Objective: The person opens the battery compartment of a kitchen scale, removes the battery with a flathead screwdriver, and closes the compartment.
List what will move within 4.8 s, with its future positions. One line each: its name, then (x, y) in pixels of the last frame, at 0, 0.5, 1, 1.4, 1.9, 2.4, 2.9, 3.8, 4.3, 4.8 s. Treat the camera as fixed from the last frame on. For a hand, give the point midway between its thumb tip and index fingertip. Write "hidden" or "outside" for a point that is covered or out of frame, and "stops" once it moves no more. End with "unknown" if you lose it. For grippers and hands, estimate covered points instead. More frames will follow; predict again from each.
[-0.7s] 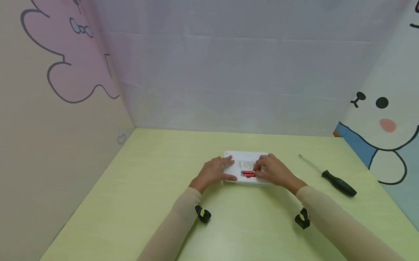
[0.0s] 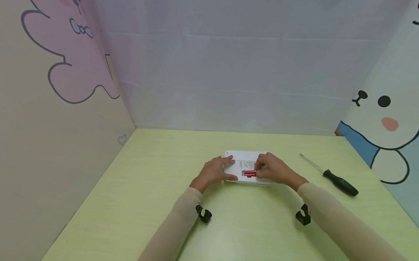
red battery: (249, 172) (261, 168) (287, 166) (309, 173) (314, 176) stops
red battery: (249, 175) (249, 175) (249, 175) (249, 175) (249, 175) (249, 175) (249, 175) (249, 174) (250, 174) (257, 170)
right hand: (256, 172) (267, 170) (293, 169) (313, 176) (319, 181) (315, 180) (276, 169) (253, 176) (253, 176) (261, 172)

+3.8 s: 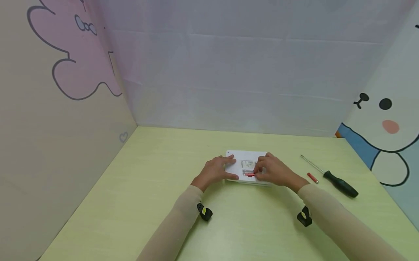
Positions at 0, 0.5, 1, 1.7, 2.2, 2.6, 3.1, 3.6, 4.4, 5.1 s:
red battery: (249, 174) (250, 174) (258, 169) (298, 168) (309, 178) (309, 179) (311, 179) hidden hidden hidden
right hand: (254, 175) (254, 175) (262, 172) (302, 173) (312, 183) (313, 185) (314, 185) (301, 179) (293, 180) (292, 175)

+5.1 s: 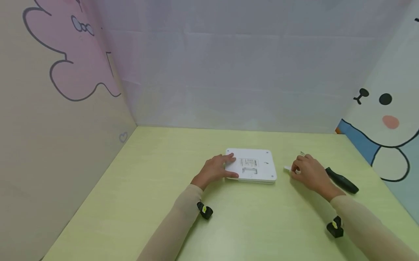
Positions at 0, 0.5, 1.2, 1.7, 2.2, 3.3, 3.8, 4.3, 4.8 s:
white battery cover: (289, 169) (283, 162) (250, 170) stops
right hand: (292, 173) (284, 166) (255, 170) (251, 172) (251, 173) (250, 174) (254, 160) (257, 160) (272, 160)

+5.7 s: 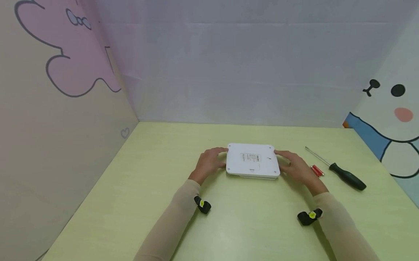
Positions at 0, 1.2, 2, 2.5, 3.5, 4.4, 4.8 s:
white kitchen scale: (252, 160) (256, 156) (254, 152) (254, 151) (251, 153) (251, 163) (251, 163)
left hand: (227, 157) (228, 153) (228, 150) (228, 149) (226, 154) (225, 163) (226, 147)
right hand: (275, 158) (278, 156) (276, 159) (276, 157) (273, 159) (273, 168) (277, 183)

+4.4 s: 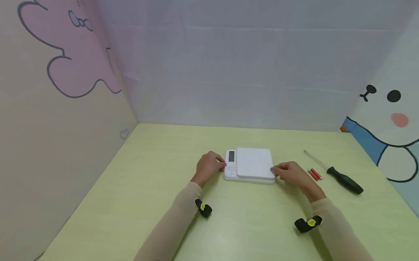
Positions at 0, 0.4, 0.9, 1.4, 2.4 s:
left hand: (224, 165) (225, 150) (229, 150) (226, 155) (226, 166)
right hand: (272, 170) (275, 186) (268, 189) (271, 184) (267, 174)

